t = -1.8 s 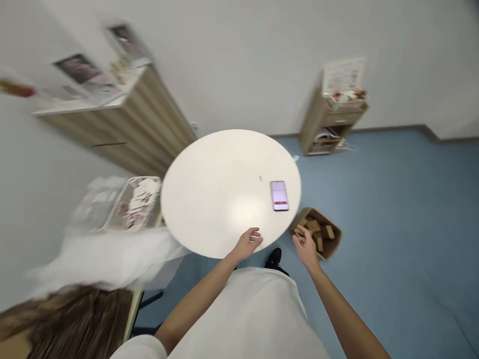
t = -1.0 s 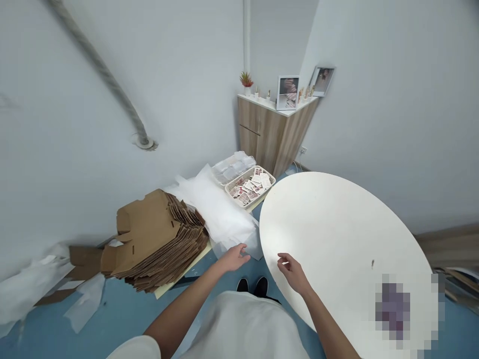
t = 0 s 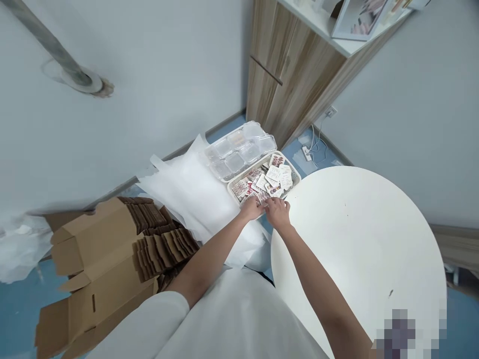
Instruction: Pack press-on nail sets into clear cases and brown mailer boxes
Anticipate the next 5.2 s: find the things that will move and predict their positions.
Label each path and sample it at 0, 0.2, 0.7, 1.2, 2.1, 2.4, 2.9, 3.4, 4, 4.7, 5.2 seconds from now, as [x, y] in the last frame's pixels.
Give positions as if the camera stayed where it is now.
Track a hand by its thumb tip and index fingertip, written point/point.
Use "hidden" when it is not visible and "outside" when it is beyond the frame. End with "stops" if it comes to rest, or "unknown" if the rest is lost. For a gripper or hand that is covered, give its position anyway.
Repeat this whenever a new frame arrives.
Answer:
press-on nail card: hidden hidden [257, 199] [257, 193] [323, 264] [341, 304] [345, 307] [348, 312] [351, 315] [338, 303] [313, 269]
left hand: [263, 207]/[260, 201] [261, 207]/[260, 199] [257, 201]/[256, 195] [252, 194]/[252, 190] [315, 267]/[312, 260] [336, 308]/[333, 299] [343, 306]/[335, 290] [352, 305]/[344, 290] [351, 312]/[346, 306] [335, 313]/[338, 288] [304, 276]/[315, 256]
right hand: [268, 208]/[266, 203] [264, 208]/[263, 203] [257, 210]/[258, 198] [257, 203]/[263, 192] [337, 284]/[343, 266] [366, 324]/[357, 305] [373, 335]/[363, 316] [367, 330]/[365, 307] [363, 335]/[364, 321] [342, 327]/[356, 303] [318, 291]/[330, 269]

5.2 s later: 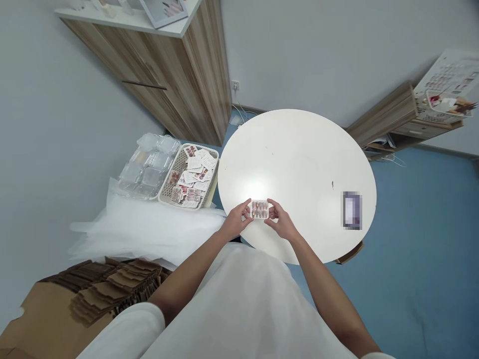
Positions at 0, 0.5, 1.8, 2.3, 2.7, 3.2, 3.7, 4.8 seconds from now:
press-on nail card: [260, 209] [239, 201] [233, 188] stops
left hand: [253, 219]/[253, 199] [233, 209]/[234, 197] [228, 198]/[228, 185] [228, 199]/[228, 186] [231, 213]/[226, 201] [196, 250]/[193, 235] [133, 215]/[137, 206] unknown
right hand: [267, 221]/[268, 200] [243, 209]/[244, 194] [233, 199]/[238, 185] [235, 201]/[239, 187] [243, 213]/[243, 203] [214, 232]/[215, 229] [165, 204]/[160, 196] [143, 189]/[139, 182]

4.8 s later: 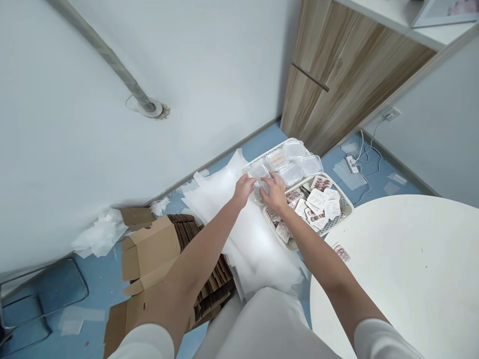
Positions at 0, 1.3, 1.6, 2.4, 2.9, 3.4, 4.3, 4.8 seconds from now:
clear hinged plastic case: [259, 176] outside outside outside outside outside outside outside
right hand: [261, 190]/[261, 180] outside outside outside outside outside outside outside

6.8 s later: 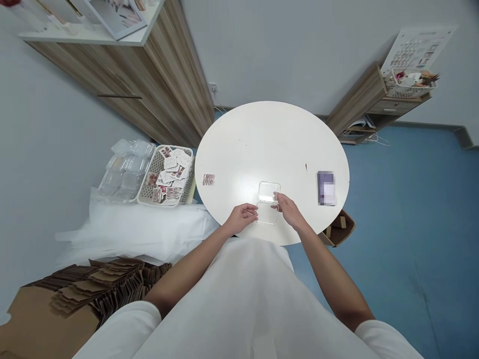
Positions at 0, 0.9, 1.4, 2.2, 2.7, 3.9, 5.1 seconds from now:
press-on nail card: [209, 179] [209, 179] [209, 179] [209, 179] [209, 179] [209, 180] [245, 204]
left hand: [257, 218]/[257, 210] [256, 215]/[259, 211] [258, 219]/[256, 211] [258, 217]/[255, 207] [211, 199]/[211, 193] [208, 187]/[205, 175] [238, 214]/[240, 195]
right hand: [279, 196]/[272, 194] [271, 216]/[272, 208] [272, 218]/[273, 211] [275, 217]/[277, 210] [241, 213]/[241, 205] [216, 187]/[218, 176] [251, 212]/[251, 196]

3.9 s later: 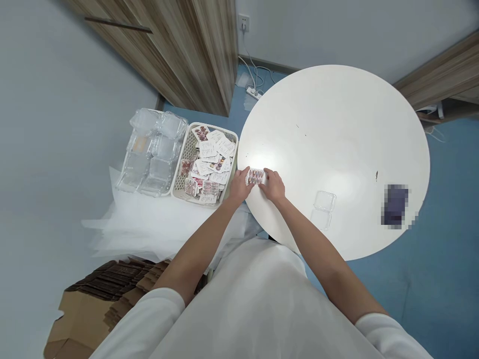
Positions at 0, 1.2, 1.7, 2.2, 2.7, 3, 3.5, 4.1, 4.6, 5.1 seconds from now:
press-on nail card: [256, 177] [306, 219] [327, 226] [322, 220] [321, 219] [322, 219] [322, 221] [340, 238] [356, 248] [367, 246]
clear hinged plastic case: [323, 210] [323, 210] [323, 210] [323, 210] [323, 210] [322, 211] [322, 214] [338, 227] [355, 234] [361, 240]
left hand: [253, 184]/[249, 168] [291, 225]/[297, 204] [313, 232]/[318, 214] [310, 226]/[315, 210] [309, 225]/[315, 209] [310, 226]/[313, 207] [309, 223]/[308, 212] [329, 236]/[321, 224] [343, 244]/[333, 227] [351, 238]/[348, 227]
right hand: [261, 185]/[264, 170] [308, 226]/[311, 207] [328, 234]/[331, 217] [323, 228]/[325, 212] [322, 228]/[325, 213] [322, 229]/[326, 212] [326, 230]/[327, 214] [351, 236]/[343, 223] [372, 232]/[358, 218] [379, 237]/[368, 223]

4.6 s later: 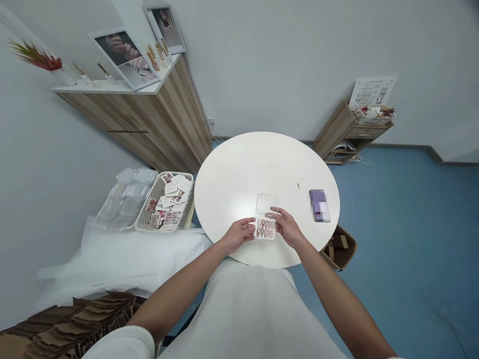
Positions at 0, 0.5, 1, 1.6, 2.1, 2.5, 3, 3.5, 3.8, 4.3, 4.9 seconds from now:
press-on nail card: [265, 228] [267, 222] [267, 220] [273, 219] [276, 221] [272, 219] [239, 215] [209, 208] [206, 206] [206, 202] [206, 200]
clear hinged plastic case: [266, 219] [267, 221] [267, 219] [273, 218] [276, 220] [273, 218] [237, 214] [207, 206] [204, 203] [204, 199] [203, 198]
left hand: [256, 228]/[256, 222] [258, 220]/[261, 216] [259, 218]/[262, 214] [266, 224]/[265, 238] [270, 227]/[268, 239] [266, 231]/[259, 214] [232, 226]/[229, 212] [205, 218]/[202, 205] [203, 215]/[200, 203] stops
right hand: [274, 214]/[270, 210] [277, 215]/[272, 209] [278, 222]/[277, 213] [281, 223]/[281, 212] [283, 224]/[284, 213] [281, 222]/[282, 210] [243, 225]/[247, 207] [213, 215]/[218, 201] [210, 212]/[215, 198] stops

